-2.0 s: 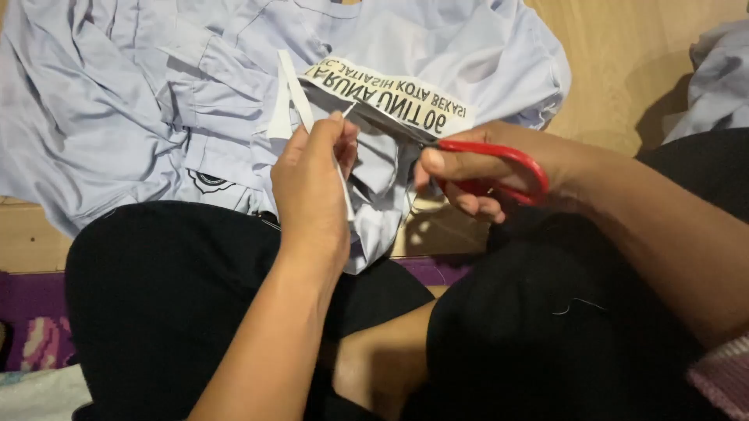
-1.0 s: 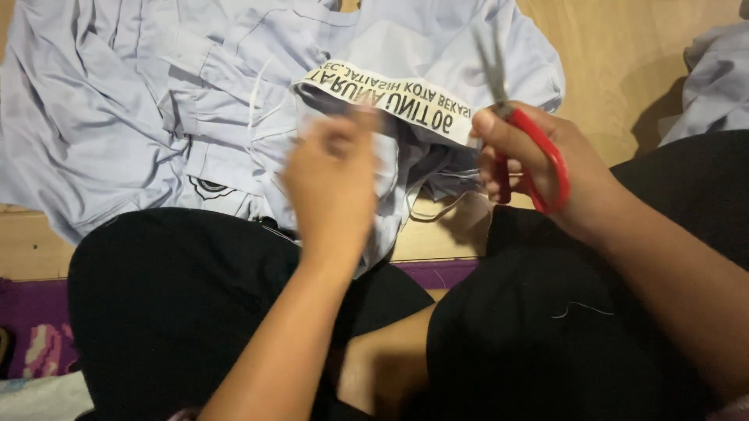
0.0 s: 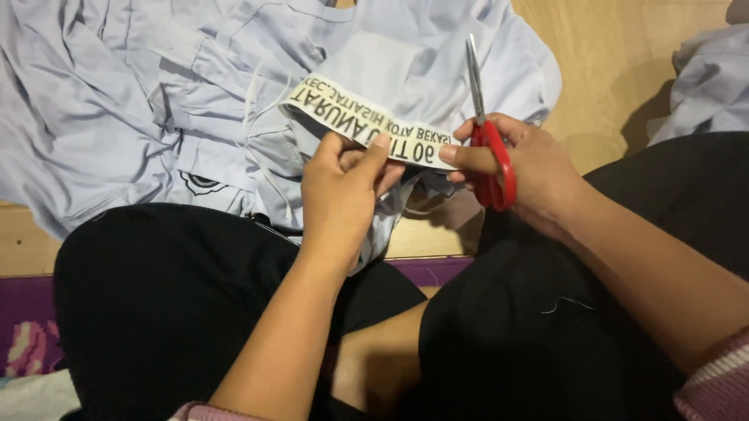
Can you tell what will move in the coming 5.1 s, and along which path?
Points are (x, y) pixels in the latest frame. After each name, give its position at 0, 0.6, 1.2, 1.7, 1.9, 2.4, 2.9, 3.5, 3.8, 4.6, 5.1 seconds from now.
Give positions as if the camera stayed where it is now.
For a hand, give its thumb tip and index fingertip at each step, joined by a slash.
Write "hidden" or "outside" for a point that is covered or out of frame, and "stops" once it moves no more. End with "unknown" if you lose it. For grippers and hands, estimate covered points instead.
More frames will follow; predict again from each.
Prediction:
red-handled scissors: (485, 126) (487, 129) (475, 140) (468, 170) (452, 194) (455, 190) (452, 187) (452, 191) (469, 172) (451, 158) (474, 174)
left hand: (385, 137)/(378, 151) (354, 91)/(354, 130) (405, 146)/(408, 117) (375, 144)/(347, 62) (366, 146)/(345, 68) (382, 149)/(357, 80) (386, 160)/(365, 91) (370, 169)/(368, 94) (383, 185)/(388, 103) (374, 199)/(390, 119) (392, 194)/(376, 117)
right hand: (442, 151)/(456, 140) (448, 161)/(449, 150) (433, 170)/(439, 154) (442, 205)/(446, 192) (430, 215)/(441, 224) (439, 203)/(427, 225) (430, 198)/(426, 224) (429, 202)/(434, 231) (462, 198)/(476, 216) (453, 193)/(458, 203) (479, 211)/(479, 216)

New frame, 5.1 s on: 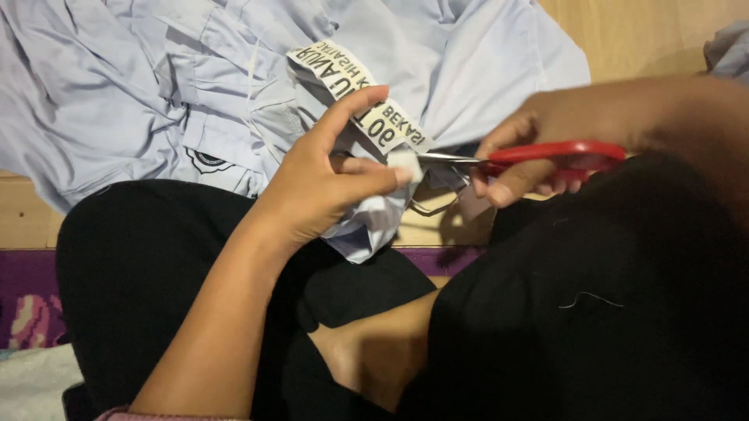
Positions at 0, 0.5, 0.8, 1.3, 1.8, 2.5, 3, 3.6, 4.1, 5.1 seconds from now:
red-handled scissors: (491, 161) (482, 149) (486, 152) (494, 147) (499, 141) (499, 142) (539, 114) (512, 135) (522, 100) (411, 249)
pale blue shirt with lettered label: (419, 94) (433, 94) (436, 91) (441, 89) (442, 90) (440, 91) (440, 95) (431, 95) (430, 93) (433, 102)
left hand: (407, 178)/(391, 96) (414, 105)/(382, 79) (426, 105)/(388, 81) (470, 101)/(428, 107) (465, 103)/(434, 109) (463, 104)/(430, 112) (489, 138)/(414, 59) (338, 92)/(239, 52) (369, 136)/(271, 71) (380, 159)/(377, 141)
right hand: (495, 200)/(494, 206) (447, 168)/(462, 181) (447, 165)/(483, 192) (453, 159)/(483, 180) (455, 156)/(497, 171) (455, 154)/(511, 182) (476, 141)/(505, 126) (486, 174)/(510, 138) (501, 138)/(540, 89) (419, 243)/(376, 275)

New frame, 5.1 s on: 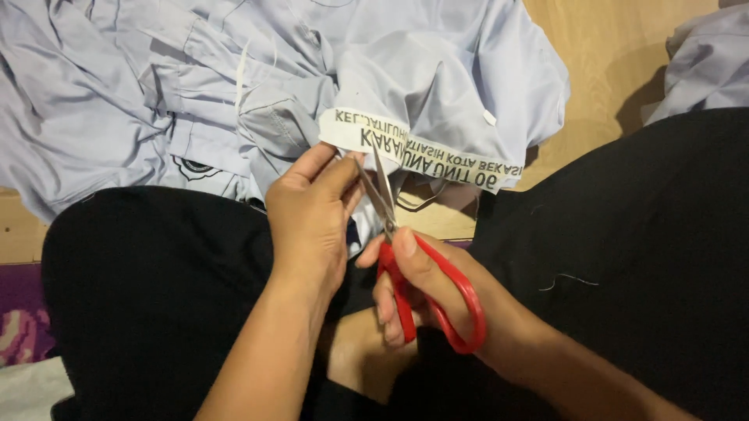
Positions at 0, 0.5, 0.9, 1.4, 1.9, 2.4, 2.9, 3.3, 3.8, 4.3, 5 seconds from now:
red-handled scissors: (393, 239) (392, 226) (394, 217) (400, 211) (400, 215) (420, 188) (428, 168) (424, 167) (418, 170) (412, 169) (455, 147)
left hand: (362, 156)/(359, 140) (360, 158)/(361, 146) (364, 167)/(363, 149) (374, 171)/(357, 152) (368, 176)/(330, 167) (344, 171)/(330, 137) (342, 177)/(329, 125) (343, 164)/(329, 133) (350, 164)/(330, 136) (350, 165)/(331, 135) (361, 134)/(318, 108)
right hand: (400, 232)/(361, 267) (396, 222)/(359, 262) (398, 213)/(360, 253) (397, 200)/(384, 282) (386, 211)/(369, 263) (416, 180)/(405, 239) (425, 148)/(415, 222) (422, 149)/(413, 220) (414, 150)/(409, 221) (409, 154)/(407, 221) (434, 169)/(461, 196)

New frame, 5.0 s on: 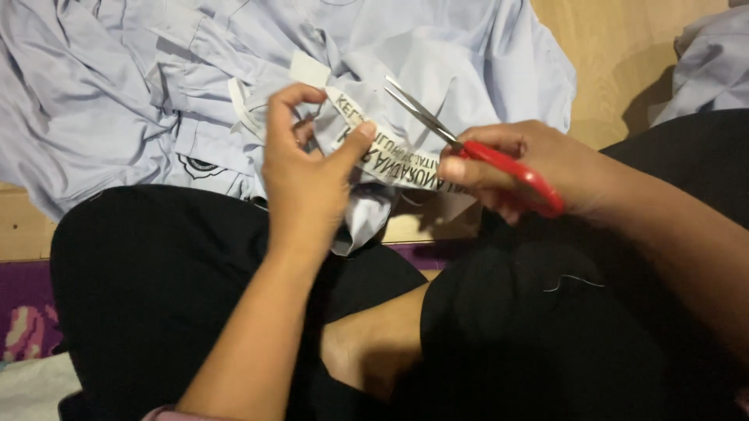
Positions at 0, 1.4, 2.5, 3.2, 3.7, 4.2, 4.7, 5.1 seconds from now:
red-handled scissors: (462, 146) (458, 149) (456, 152) (468, 123) (467, 127) (469, 130) (466, 132) (466, 136)
pale blue shirt with lettered label: (412, 99) (415, 113) stops
left hand: (369, 132)/(326, 105) (396, 182)/(382, 184) (401, 187)/(387, 189) (375, 96)/(362, 81) (390, 119)/(378, 99) (385, 114)/(375, 91) (394, 126)/(387, 108) (399, 133)/(392, 114)
right hand: (441, 168)/(467, 196) (462, 188)/(464, 133) (464, 182)/(465, 135) (454, 173)/(483, 109) (452, 177)/(476, 114) (453, 181)/(478, 122) stops

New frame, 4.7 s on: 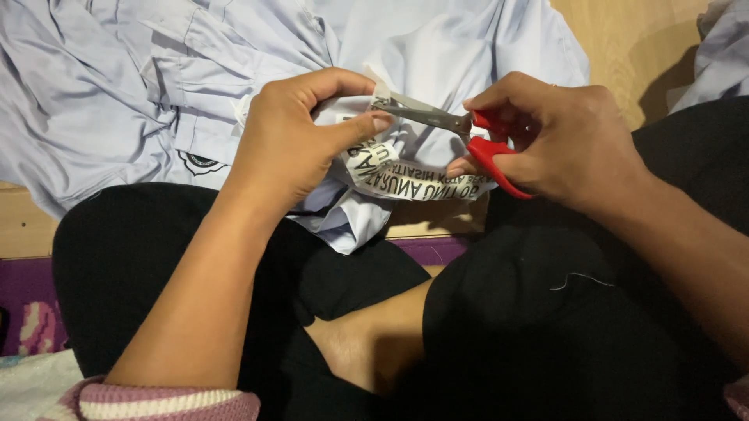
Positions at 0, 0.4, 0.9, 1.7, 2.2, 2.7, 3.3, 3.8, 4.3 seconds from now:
red-handled scissors: (467, 125) (467, 129) (466, 134) (469, 128) (447, 159) (529, 98) (551, 90) (499, 114) (483, 123)
pale blue shirt with lettered label: (415, 110) (416, 109) (417, 111) (403, 105) (406, 95) (410, 95) (408, 98) (400, 96) (411, 86)
thin white backing strip: (240, 112) (240, 112) (240, 112) (240, 112) (240, 112) (201, 119) (149, 128) (137, 120) (137, 120)
left hand: (389, 121)/(382, 102) (395, 128)/(387, 109) (394, 129)/(389, 114) (287, 135)/(329, 151) (328, 133)/(343, 171) (310, 146)/(276, 119) (285, 180)/(257, 111) (274, 106)/(261, 46) (346, 154)/(348, 148)
right hand: (453, 177)/(479, 114) (453, 173)/(476, 117) (457, 182)/(480, 128) (431, 162)/(464, 132) (447, 177)/(444, 146) (509, 132)/(534, 91) (521, 119)/(556, 86) (464, 135)/(477, 111) (450, 158)/(461, 126)

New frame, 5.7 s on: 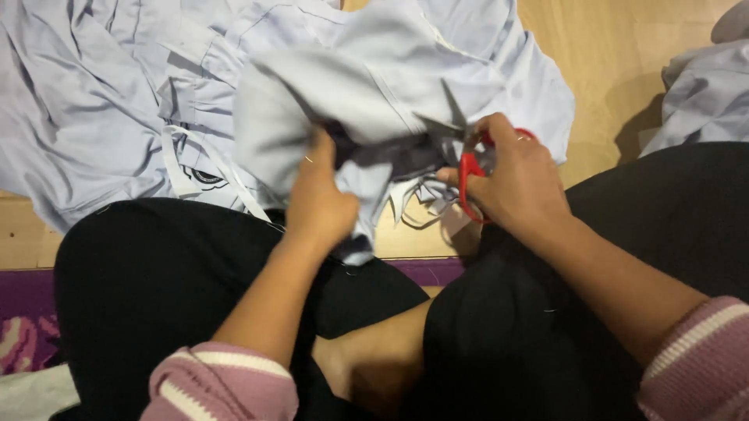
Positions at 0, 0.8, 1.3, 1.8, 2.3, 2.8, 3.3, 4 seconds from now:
red-handled scissors: (470, 140) (577, 84) (536, 98) (506, 120) (532, 113) (593, 1) (487, 127) (563, 90)
left hand: (341, 195)/(320, 128) (369, 206)/(352, 196) (426, 151)/(432, 154) (354, 131)/(364, 119) (337, 155)/(327, 165) (271, 47)/(236, 3) (401, 117)/(349, 133) (396, 72)/(368, 86)
right hand: (439, 177)/(472, 144) (542, 118)/(565, 83) (492, 140)/(500, 100) (462, 194)/(483, 121) (526, 181)/(498, 134) (549, 34)/(587, 11) (447, 154)/(488, 131) (516, 108)/(534, 91)

